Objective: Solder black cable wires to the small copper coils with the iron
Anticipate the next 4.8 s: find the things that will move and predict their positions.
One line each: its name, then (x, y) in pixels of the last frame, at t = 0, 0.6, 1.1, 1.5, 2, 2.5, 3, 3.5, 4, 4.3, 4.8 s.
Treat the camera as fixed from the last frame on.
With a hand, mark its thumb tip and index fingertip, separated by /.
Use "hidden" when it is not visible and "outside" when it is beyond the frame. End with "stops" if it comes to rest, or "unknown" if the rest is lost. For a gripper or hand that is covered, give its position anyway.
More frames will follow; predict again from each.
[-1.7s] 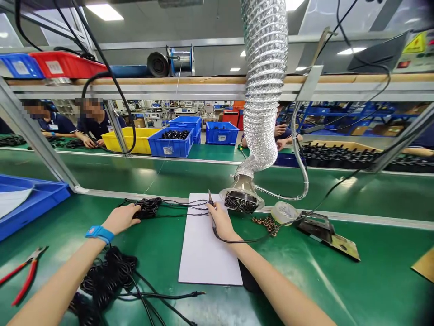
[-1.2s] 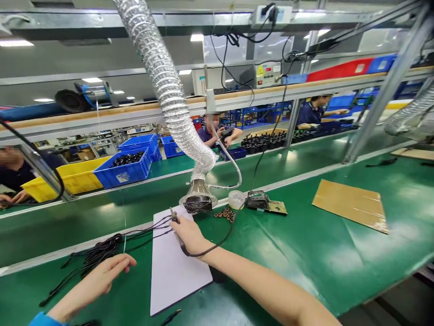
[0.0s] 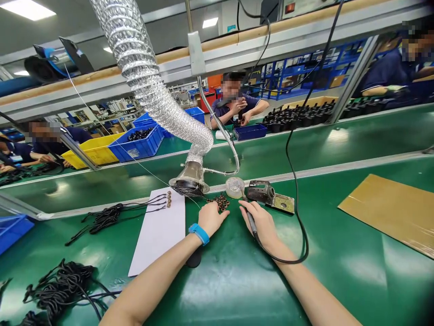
small copper coil: hidden (221, 218) (219, 223) (193, 247) (189, 256) stops
left hand: (228, 213)/(219, 214) (224, 222)/(220, 218) (221, 226)/(220, 225) (195, 254)/(198, 251) (192, 265)/(190, 257) (187, 254)/(185, 260) (185, 251)/(183, 259) (186, 260)/(186, 265) (188, 256)/(187, 265) (196, 256)/(184, 267) (188, 264)/(185, 268)

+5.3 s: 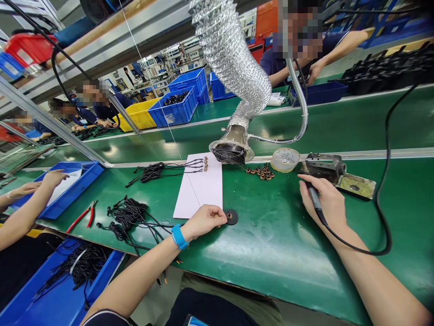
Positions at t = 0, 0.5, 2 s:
left hand: (230, 221)/(227, 224) (232, 216)/(226, 221) (222, 217)/(222, 219)

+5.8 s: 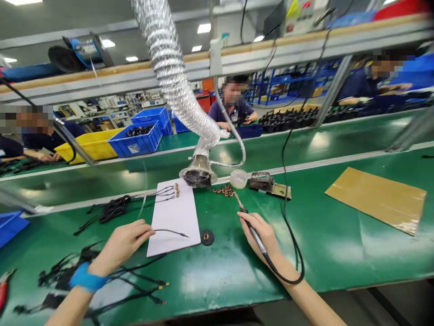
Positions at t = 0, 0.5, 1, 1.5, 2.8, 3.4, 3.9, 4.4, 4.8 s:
soldering iron: (254, 232) (239, 250) (219, 242) (214, 235) (204, 245) (204, 236) (213, 237) (224, 236) (238, 242)
bundled black cable: (119, 246) (129, 239) (130, 239) (126, 238) (127, 239) (127, 239) (130, 237) (135, 237) (137, 235)
left hand: (153, 231)/(151, 234) (197, 247)/(196, 245) (201, 237)/(204, 237) (196, 235)/(195, 235) (200, 252)/(200, 253) (197, 244)/(194, 247) (198, 239)/(198, 243) (198, 238)/(200, 239) (200, 233)/(201, 235)
right hand: (246, 223)/(239, 214) (230, 244)/(225, 234) (208, 238)/(205, 225) (199, 234)/(204, 222) (199, 244)/(187, 240) (195, 234)/(189, 225) (202, 237)/(198, 228) (213, 230)/(210, 220) (227, 234)/(222, 235)

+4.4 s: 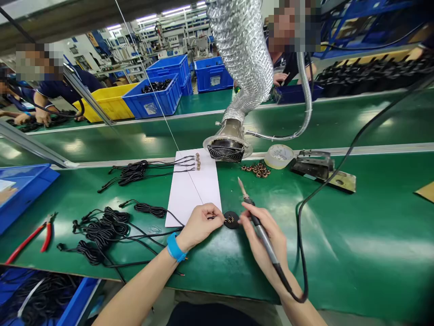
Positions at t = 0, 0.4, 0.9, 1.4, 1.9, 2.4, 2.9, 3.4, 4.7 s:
soldering iron: (260, 230) (278, 239) (274, 240) (279, 241) (284, 241) (275, 235) (241, 225) (240, 227) (272, 245)
right hand: (245, 219)/(242, 206) (264, 226)/(254, 225) (257, 227)/(247, 227) (260, 227)/(252, 226) (267, 227)/(257, 225) (256, 222)/(249, 215) (231, 216)/(223, 202) (231, 218)/(224, 206) (256, 232)/(249, 232)

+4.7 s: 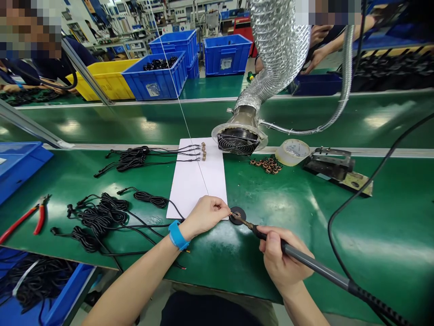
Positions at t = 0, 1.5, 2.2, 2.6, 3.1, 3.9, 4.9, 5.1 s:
soldering iron: (286, 248) (247, 225) (251, 232) (246, 230) (281, 254) (285, 269) (292, 270) (291, 264)
left hand: (229, 212)/(229, 217) (232, 211)/(233, 216) (237, 211)/(233, 220) (239, 212)/(234, 219) (237, 215)/(232, 220) (240, 215)/(233, 221) stops
right hand: (268, 232)/(260, 232) (241, 217)/(232, 202) (242, 221)/(237, 207) (241, 224)/(233, 206) (264, 238)/(264, 225) (271, 254)/(264, 247) (275, 253)/(272, 245) (274, 247)/(270, 238)

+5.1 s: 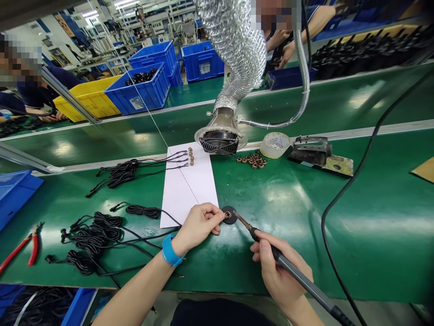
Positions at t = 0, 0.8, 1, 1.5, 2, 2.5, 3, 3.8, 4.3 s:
soldering iron: (278, 256) (243, 234) (250, 234) (256, 226) (256, 231) (254, 230) (253, 230) (257, 224) (246, 210)
bundled black cable: (143, 211) (141, 215) (139, 215) (136, 215) (137, 215) (137, 214) (139, 215) (133, 218) (140, 209)
left hand: (229, 214)/(224, 220) (230, 211)/(228, 212) (230, 216)/(228, 209) (228, 219)/(229, 215) (231, 220)/(229, 223) (233, 224)/(229, 221) (229, 218)/(223, 222) (200, 242)/(215, 234) (132, 208)/(132, 206)
right hand: (262, 242)/(257, 233) (240, 231)/(232, 210) (239, 227)/(235, 207) (236, 219)/(238, 206) (240, 221)/(240, 212) (238, 221)/(238, 212) (237, 222)/(237, 213) (242, 222)/(243, 209) (230, 208)/(226, 190)

